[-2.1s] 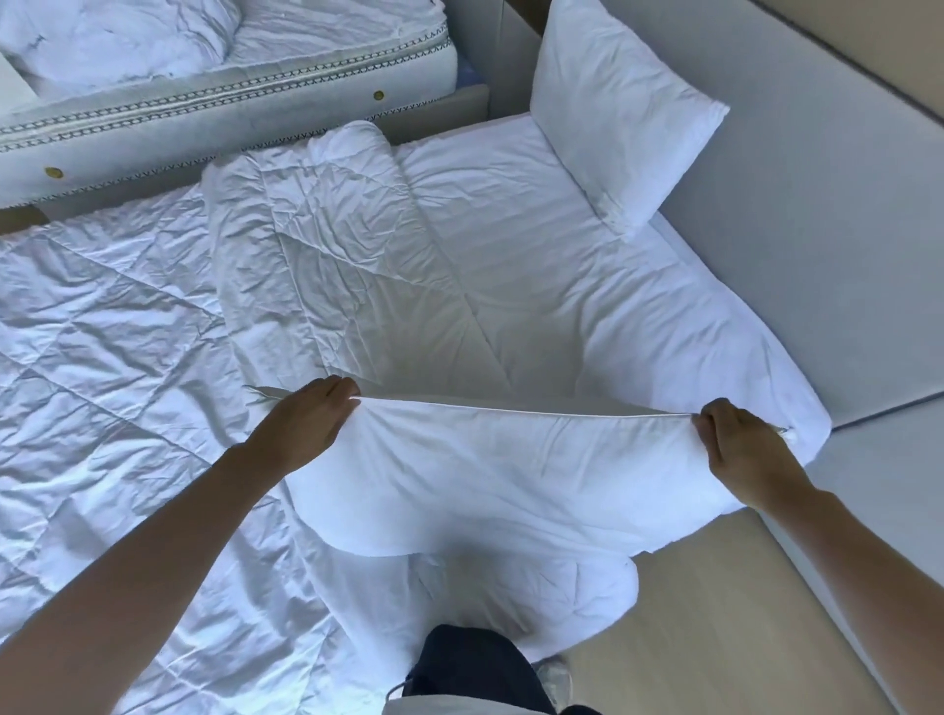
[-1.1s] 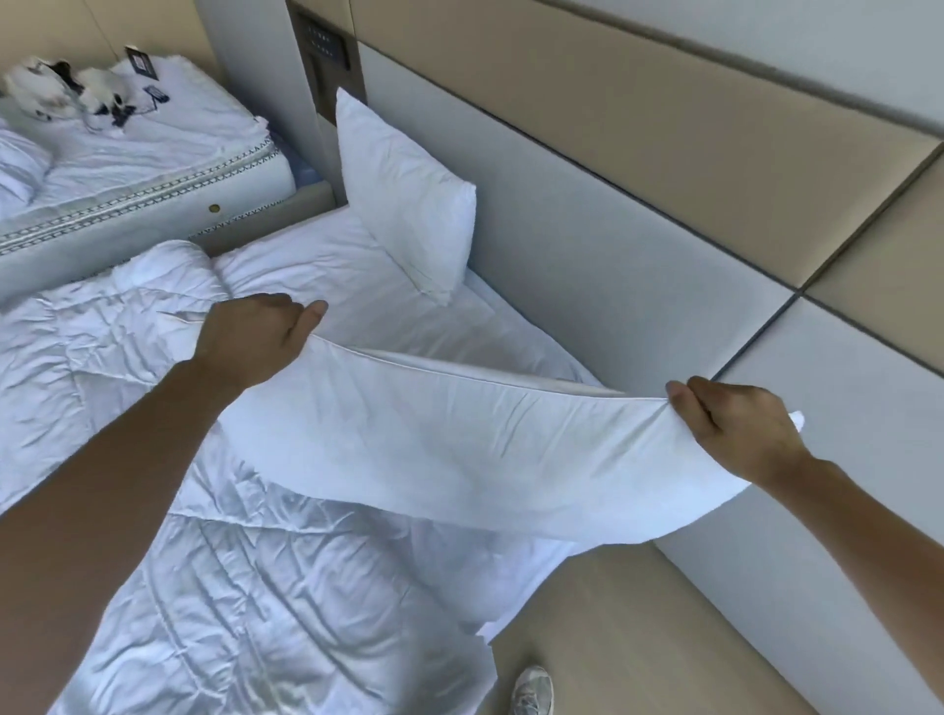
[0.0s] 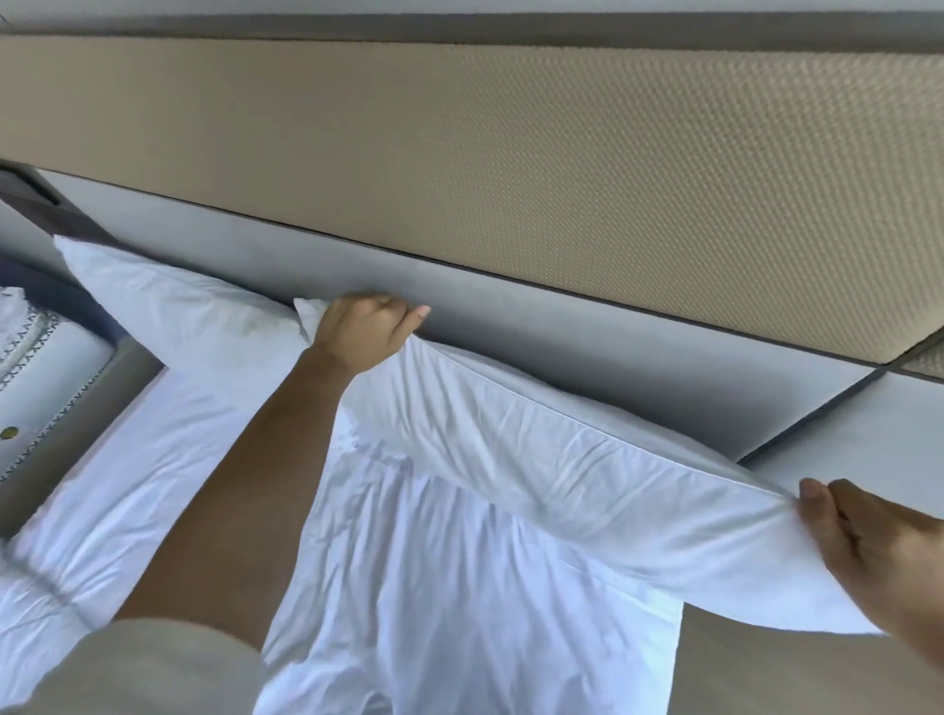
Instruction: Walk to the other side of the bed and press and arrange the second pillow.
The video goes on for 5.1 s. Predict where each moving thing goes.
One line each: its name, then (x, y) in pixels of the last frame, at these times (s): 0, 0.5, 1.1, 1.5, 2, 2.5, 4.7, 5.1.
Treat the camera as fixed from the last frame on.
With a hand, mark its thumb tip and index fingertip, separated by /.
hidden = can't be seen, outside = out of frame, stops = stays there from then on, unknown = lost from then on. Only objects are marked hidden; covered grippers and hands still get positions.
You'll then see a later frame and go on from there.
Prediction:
white pillow: (568, 472) (549, 460) (529, 444) (530, 435) (534, 456) (497, 441) (575, 481) (481, 425)
left hand: (413, 303)/(379, 328) (436, 376)/(424, 363) (426, 319)/(415, 330) (397, 322)/(399, 326) (394, 396)/(357, 387) (406, 443)/(384, 444) (606, 526)/(563, 511) unknown
right hand: (822, 483)/(858, 546) (699, 470)/(737, 482) (664, 401)/(693, 420) (687, 371)/(696, 377) (633, 401)/(651, 398) (415, 356)/(437, 352) (647, 553)/(613, 509) (450, 505)/(408, 492)

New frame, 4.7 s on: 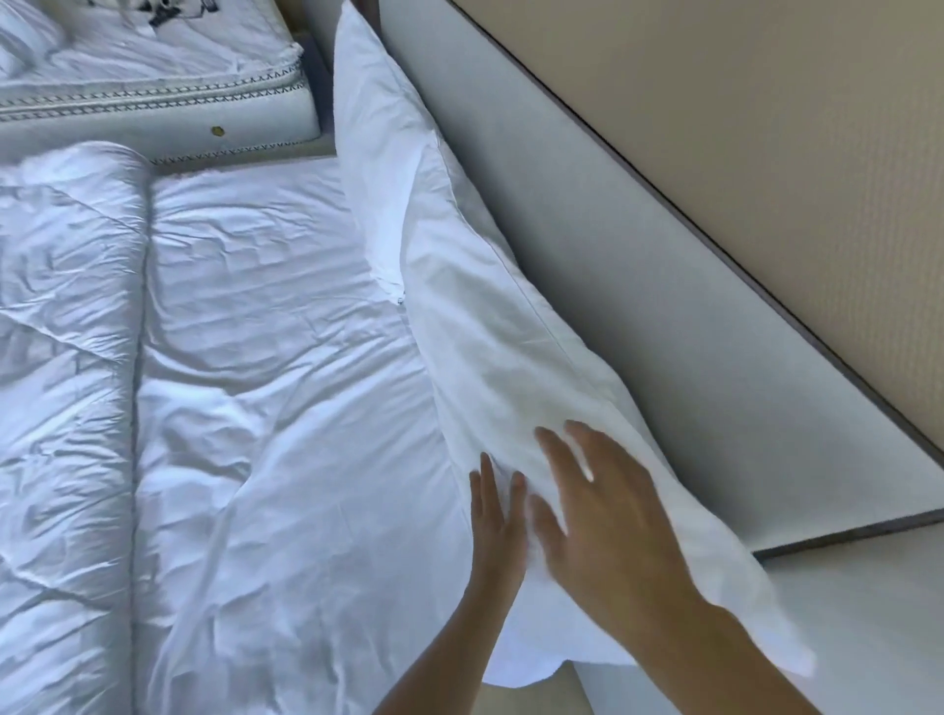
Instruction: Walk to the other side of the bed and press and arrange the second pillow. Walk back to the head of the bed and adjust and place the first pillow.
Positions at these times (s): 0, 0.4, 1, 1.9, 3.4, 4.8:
white pillow: (531, 405) (461, 295) (457, 270) (479, 295) (497, 364) hidden
right hand: (535, 502)/(541, 439) (418, 363)/(398, 327) (426, 283)/(412, 253) (452, 225)/(445, 186) (490, 405)/(488, 340) unknown

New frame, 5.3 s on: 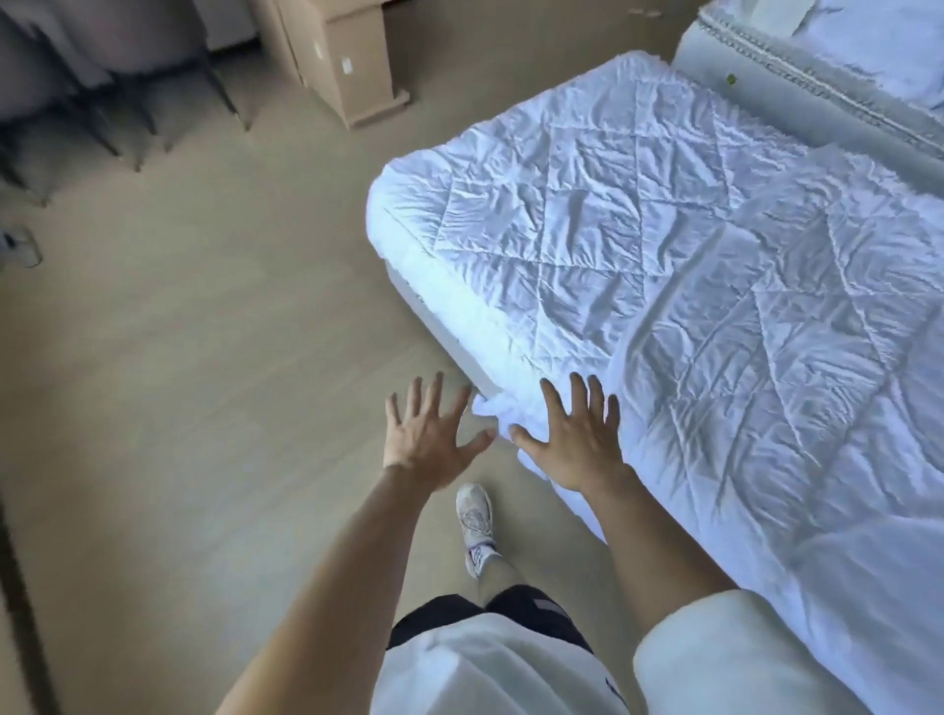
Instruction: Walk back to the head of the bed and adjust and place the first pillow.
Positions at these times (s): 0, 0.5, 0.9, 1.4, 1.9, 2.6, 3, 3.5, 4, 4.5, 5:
left hand: (491, 429)/(464, 380) (378, 318)/(348, 306) (314, 221)/(290, 216) (264, 115)/(250, 119) (293, 31)/(284, 31) outside outside outside outside outside outside
right hand: (512, 430)/(545, 382) (404, 308)/(418, 278) (333, 227)/(349, 205) (293, 129)/(318, 121) (310, 40)/(335, 40) outside outside outside outside outside outside

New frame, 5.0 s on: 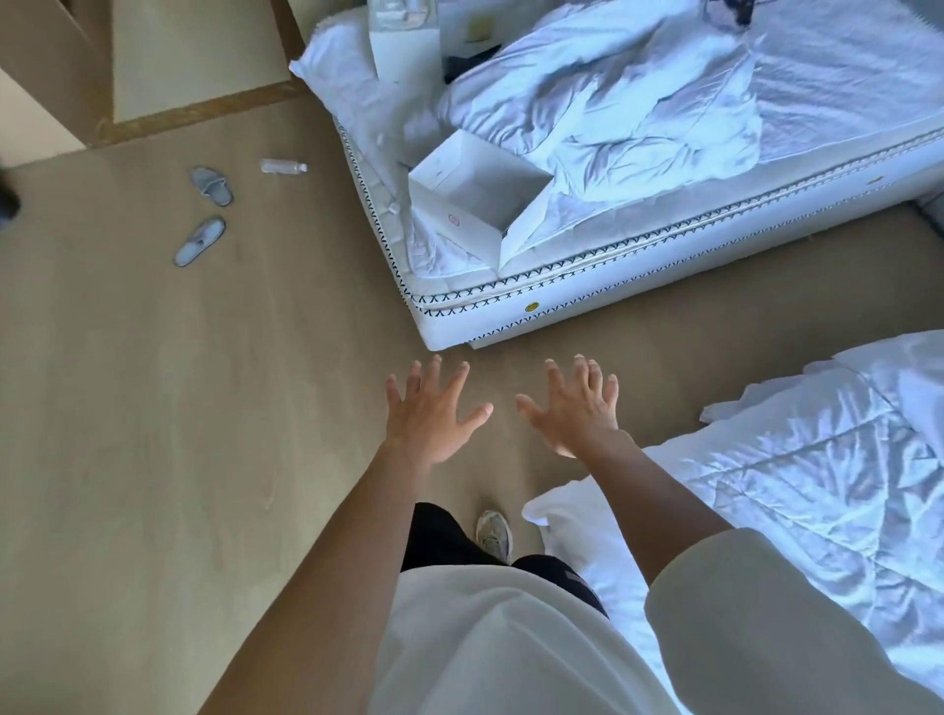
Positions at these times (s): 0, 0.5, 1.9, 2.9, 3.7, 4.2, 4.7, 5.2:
left hand: (489, 404)/(462, 363) (563, 263)/(549, 235) outside outside outside outside outside outside
right hand: (520, 396)/(554, 361) (602, 267)/(640, 259) outside outside outside outside outside outside

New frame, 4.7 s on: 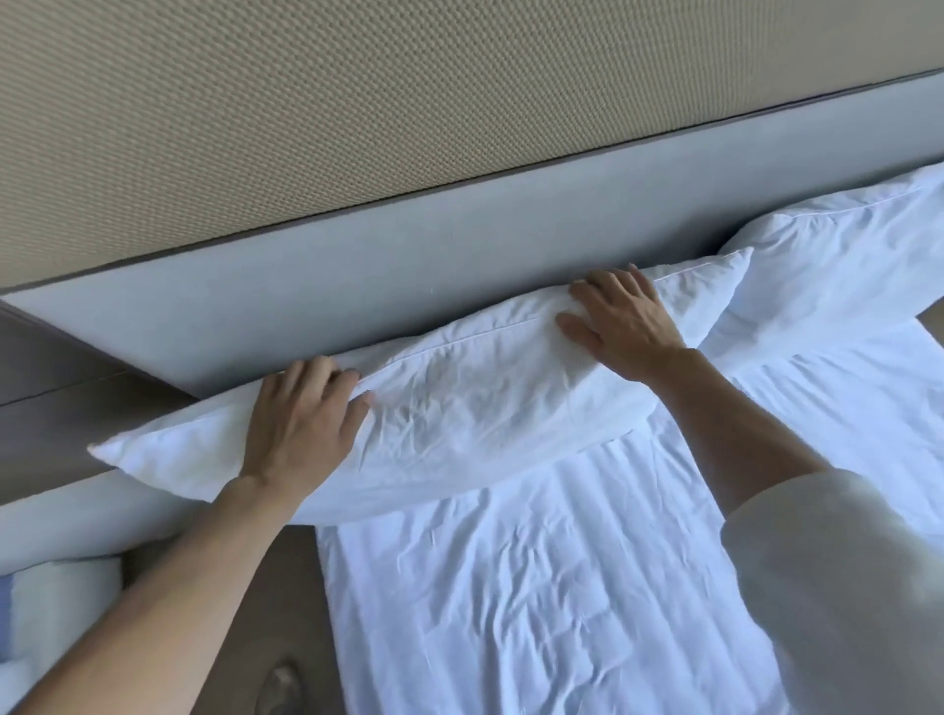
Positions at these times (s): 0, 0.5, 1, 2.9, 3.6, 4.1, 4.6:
white pillow: (465, 405) (469, 391) (454, 411) (440, 404) (458, 405) (453, 373) (498, 328)
left hand: (359, 387)/(342, 379) (330, 353)/(289, 367) (256, 384)/(226, 412) (232, 367)/(197, 409) (360, 392)/(341, 361) (498, 391)/(542, 345) (619, 416)/(657, 391)
right hand: (565, 314)/(582, 294) (640, 223)/(659, 263) (644, 264)/(668, 283) (634, 222)/(656, 246) (697, 227)/(697, 237) (634, 327)/(645, 346) (638, 417)/(631, 408)

